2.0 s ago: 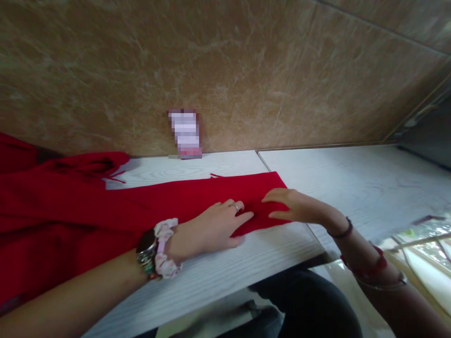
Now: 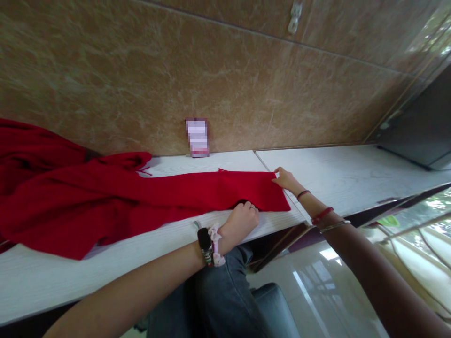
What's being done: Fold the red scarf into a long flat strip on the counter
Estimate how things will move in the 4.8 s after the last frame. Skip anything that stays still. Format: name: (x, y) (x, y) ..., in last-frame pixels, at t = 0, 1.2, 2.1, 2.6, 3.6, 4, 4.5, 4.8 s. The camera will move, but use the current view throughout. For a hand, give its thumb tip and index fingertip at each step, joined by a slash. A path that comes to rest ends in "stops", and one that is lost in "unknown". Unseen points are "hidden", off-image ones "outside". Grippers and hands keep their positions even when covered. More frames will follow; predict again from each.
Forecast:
left hand: (252, 215)/(252, 213) (253, 191)/(254, 181) (259, 192)/(253, 177) (252, 188)/(244, 175) (194, 188)/(193, 176) unknown
right hand: (273, 179)/(274, 174) (290, 199)/(276, 192) (275, 182)/(269, 175) (273, 179)/(267, 173) (260, 174)/(256, 167) (194, 197)/(189, 185) (207, 192)/(201, 185) (220, 189)/(212, 183)

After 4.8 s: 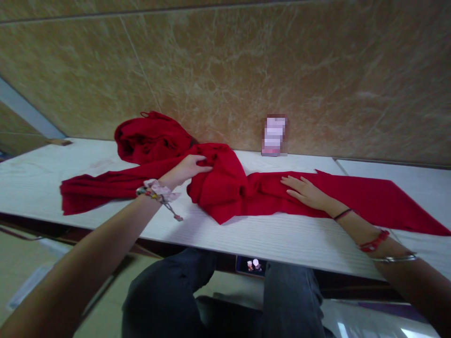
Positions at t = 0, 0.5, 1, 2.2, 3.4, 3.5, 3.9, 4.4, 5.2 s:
left hand: (213, 168)/(213, 164) (165, 153)/(169, 144) (232, 190)/(234, 176) (240, 192)/(254, 191) (349, 207)/(345, 204) (349, 206)/(344, 203) (350, 205)/(345, 202) (345, 212)/(344, 216) (257, 206)/(261, 199)
right hand: (287, 191)/(278, 182) (293, 194)/(284, 183) (292, 196)/(285, 183) (354, 201)/(345, 189) (378, 213)/(369, 202) (377, 215)/(370, 204) (376, 210)/(378, 210) (392, 221)/(375, 221) (276, 194)/(271, 193)

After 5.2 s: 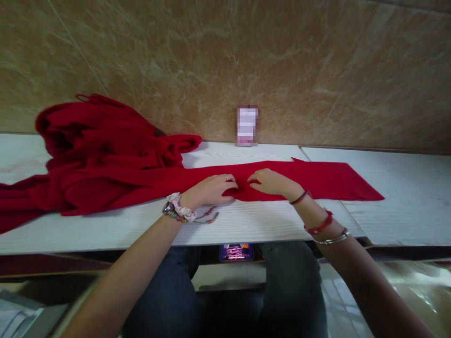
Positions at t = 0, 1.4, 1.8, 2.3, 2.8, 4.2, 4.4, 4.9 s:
red scarf: (201, 177) (194, 179) (195, 179) (190, 180) (191, 178) (194, 179) (187, 180) (196, 178)
left hand: (234, 196)/(239, 189) (221, 182)/(226, 182) (218, 192)/(226, 191) (214, 186)/(219, 185) (209, 188)/(219, 185) (221, 187)/(228, 184) (209, 183)/(218, 178) (200, 193)/(216, 189)
right hand: (251, 182)/(247, 182) (263, 192)/(258, 191) (266, 194)/(259, 193) (256, 195)/(252, 196) (261, 192)/(254, 190) (262, 192)/(257, 194) (265, 189)/(260, 190) (266, 195)/(259, 197)

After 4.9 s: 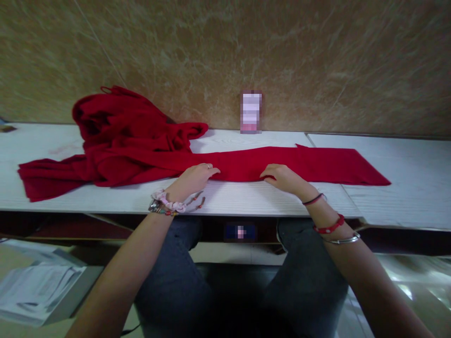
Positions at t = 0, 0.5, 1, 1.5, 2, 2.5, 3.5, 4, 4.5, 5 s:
left hand: (205, 174)/(219, 172) (206, 174)/(216, 175) (224, 178)/(230, 177) (228, 175)/(232, 175) (227, 175)/(231, 176) (216, 172)/(222, 171) (216, 173)/(223, 173) (221, 179)/(228, 178) (235, 176)/(226, 168) (236, 177)/(227, 165)
right hand: (265, 177)/(259, 180) (264, 180)/(257, 181) (260, 182)/(255, 181) (247, 180)/(245, 179) (250, 178)/(246, 180) (254, 179)/(253, 182) (253, 176)/(250, 178) (254, 180)/(248, 182) (257, 177)/(254, 172) (254, 175)/(255, 162)

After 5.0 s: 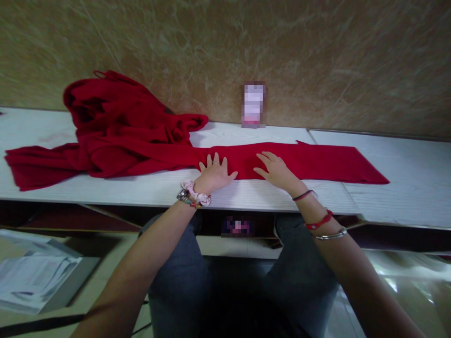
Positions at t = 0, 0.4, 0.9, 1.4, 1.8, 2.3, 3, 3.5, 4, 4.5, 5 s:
red scarf: (198, 156) (200, 156) (196, 159) (197, 160) (197, 163) (194, 163) (202, 164) (201, 157) (193, 155) (189, 153) (186, 154)
left hand: (236, 172)/(227, 159) (234, 172)/(234, 161) (187, 157)/(189, 147) (185, 156)/(192, 150) (183, 151)/(190, 151) (96, 79)/(100, 77) (191, 166)/(199, 154) (191, 141)/(192, 141) (231, 172)/(229, 164) (213, 161)/(214, 164) (213, 163)/(214, 162)
right hand: (255, 170)/(255, 157) (257, 171)/(256, 160) (227, 158)/(226, 146) (232, 158)/(230, 149) (241, 154)/(238, 148) (242, 155)/(240, 154) (242, 155)/(238, 146) (243, 179)/(235, 173) (251, 166)/(243, 166) (261, 169)/(256, 169) (263, 169)/(258, 170)

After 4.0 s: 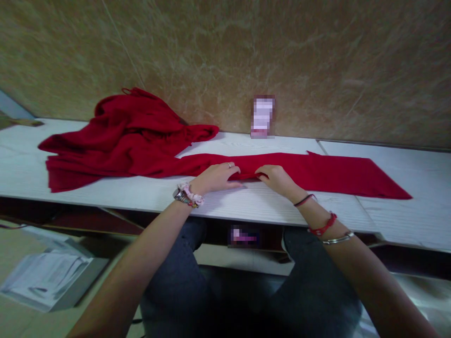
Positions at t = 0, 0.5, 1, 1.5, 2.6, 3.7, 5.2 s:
left hand: (240, 181)/(238, 173) (222, 170)/(223, 172) (223, 172)/(223, 171) (225, 172)/(231, 172) (184, 171)/(193, 161) (208, 176)/(213, 175) (214, 185)/(215, 186)
right hand: (259, 175)/(252, 176) (270, 179)/(265, 179) (271, 179)/(267, 179) (265, 178)/(262, 179) (270, 178)/(263, 180) (265, 185)/(257, 185) (265, 185)/(258, 187)

